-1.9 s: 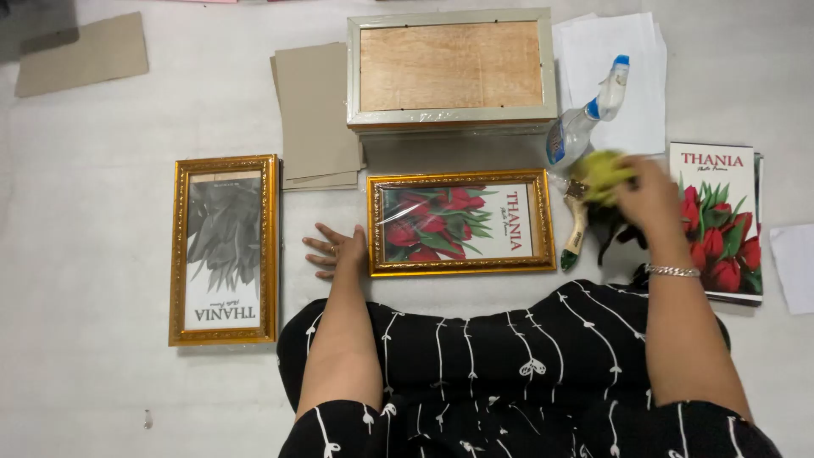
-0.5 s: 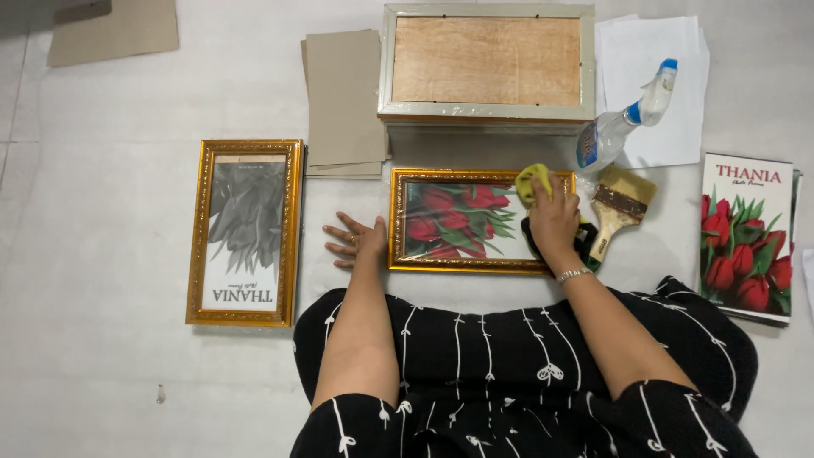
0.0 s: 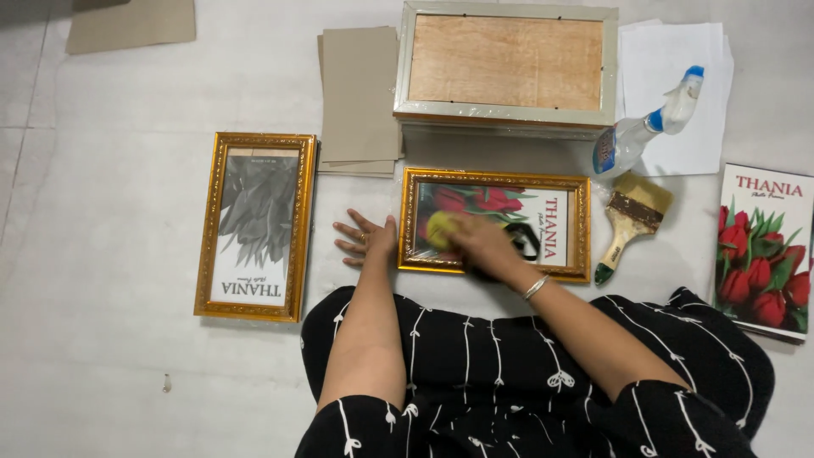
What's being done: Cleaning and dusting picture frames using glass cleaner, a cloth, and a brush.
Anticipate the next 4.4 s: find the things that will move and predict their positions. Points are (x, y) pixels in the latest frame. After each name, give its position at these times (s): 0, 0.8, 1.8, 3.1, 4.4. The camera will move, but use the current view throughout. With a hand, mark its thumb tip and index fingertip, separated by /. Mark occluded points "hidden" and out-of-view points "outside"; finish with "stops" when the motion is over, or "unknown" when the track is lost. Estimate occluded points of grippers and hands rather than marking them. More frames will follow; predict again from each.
yellow and black cleaning cloth: (444, 230) (430, 184) (419, 186) (523, 204) (543, 227)
right hand: (460, 240)/(446, 233) (438, 194)/(427, 183) (420, 213)/(403, 186) (520, 230)/(515, 203) (543, 253)/(533, 231)

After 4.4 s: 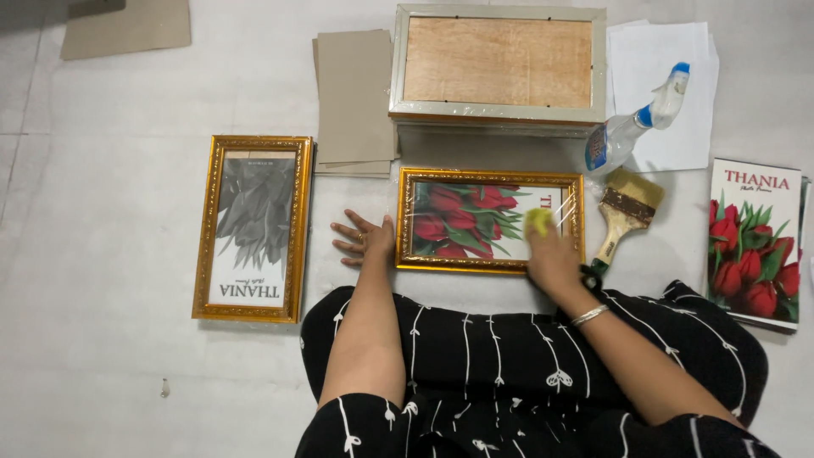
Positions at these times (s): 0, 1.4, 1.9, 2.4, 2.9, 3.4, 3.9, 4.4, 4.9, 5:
yellow and black cleaning cloth: (539, 224) (480, 209) (484, 192) (539, 177) (399, 185) (574, 195) (435, 189) (527, 214) (485, 209) (445, 210)
right hand: (539, 250)/(529, 228) (468, 243)/(469, 209) (477, 220)/(482, 200) (518, 197)/(538, 169) (406, 210)/(389, 189) (559, 223)/(576, 189) (424, 223)/(426, 191) (533, 241)/(522, 217) (471, 247)/(485, 211) (441, 248)/(446, 210)

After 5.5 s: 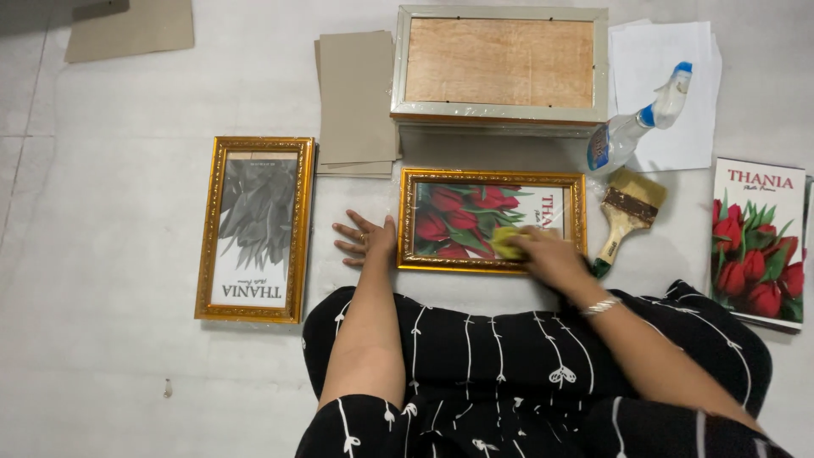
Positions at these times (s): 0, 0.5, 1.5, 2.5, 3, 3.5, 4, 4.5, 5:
yellow and black cleaning cloth: (509, 243) (478, 248) (545, 240) (544, 195) (575, 190) (572, 199) (559, 198) (416, 198) (534, 183)
left hand: (386, 217)/(347, 214) (387, 216)/(347, 213) (385, 215)/(346, 212) (383, 213)/(343, 208) (404, 225)/(397, 216) (413, 238)/(403, 222) (423, 250)/(406, 232) (417, 219)/(400, 209) (413, 218)/(403, 213)
right hand: (532, 263)/(508, 243) (500, 267)/(477, 244) (562, 254)/(539, 243) (546, 223)/(538, 195) (556, 215)/(579, 182) (558, 225)/(576, 189) (547, 223)/(565, 196) (398, 214)/(412, 188) (539, 194)/(535, 183)

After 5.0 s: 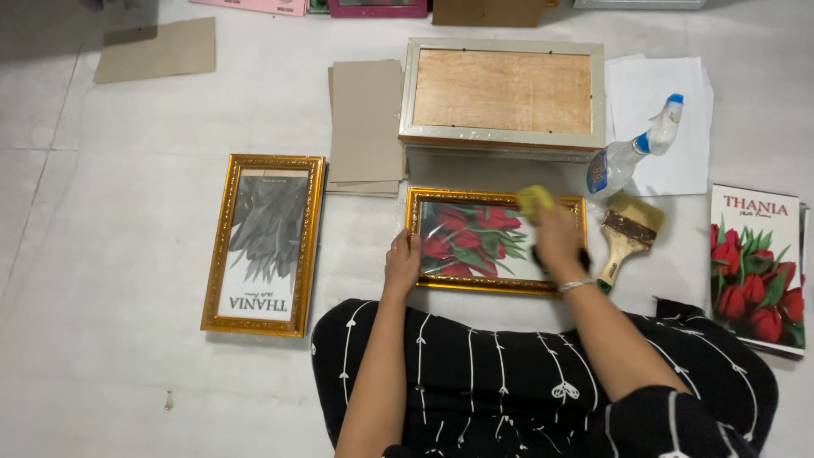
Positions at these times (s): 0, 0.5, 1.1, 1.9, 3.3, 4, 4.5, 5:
yellow and black cleaning cloth: (535, 204) (490, 193) (469, 204) (443, 206) (410, 227) (497, 235) (418, 245) (539, 252)
left hand: (417, 235)/(407, 231) (411, 229)/(400, 229) (398, 228)/(394, 229) (393, 224)/(394, 226) (375, 221)/(390, 226) (379, 219)/(393, 224) (375, 219)/(390, 223) (381, 217)/(395, 221)
right hand: (541, 214)/(536, 204) (481, 216)/(483, 188) (477, 231)/(465, 206) (435, 239)/(434, 209) (422, 263)/(403, 231) (511, 262)/(490, 235) (442, 272)/(419, 247) (558, 270)/(539, 252)

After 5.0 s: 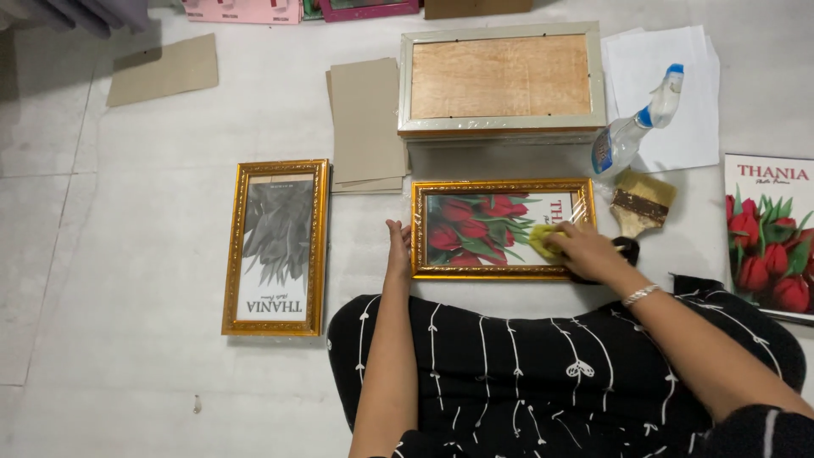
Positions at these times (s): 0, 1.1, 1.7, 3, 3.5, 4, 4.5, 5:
yellow and black cleaning cloth: (548, 242) (565, 247) (417, 229) (421, 220) (567, 197) (434, 190) (504, 188) (549, 190)
right hand: (568, 258)/(548, 242) (587, 263)/(569, 251) (428, 250)/(418, 223) (433, 243)/(417, 219) (571, 222)/(569, 197) (431, 219)/(431, 189) (515, 211)/(505, 180) (533, 214)/(549, 188)

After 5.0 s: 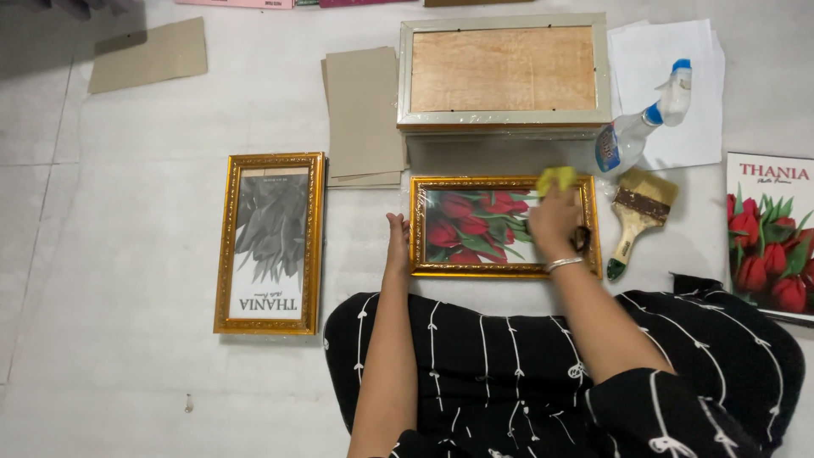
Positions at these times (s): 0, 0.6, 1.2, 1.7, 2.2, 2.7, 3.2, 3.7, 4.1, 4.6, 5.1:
yellow and black cleaning cloth: (556, 183) (439, 209) (560, 203) (418, 225) (575, 215) (433, 227) (487, 238) (514, 239) (413, 245) (565, 252) (452, 257)
left hand: (386, 211)/(403, 215) (383, 212)/(401, 216) (385, 211)/(402, 216) (379, 211)/(398, 214) (382, 216)/(398, 219) (379, 215)/(392, 221) (378, 214)/(392, 219) (380, 212)/(395, 218) (370, 217)/(386, 221) stops
right hand: (540, 208)/(556, 182) (451, 241)/(441, 211) (537, 232)/(560, 202) (428, 263)/(415, 226) (569, 249)/(579, 213) (437, 261)/(432, 225) (509, 261)/(489, 237) (536, 261)/(519, 240) (433, 269)/(413, 245) (597, 273)/(569, 249) (475, 278)/(452, 254)

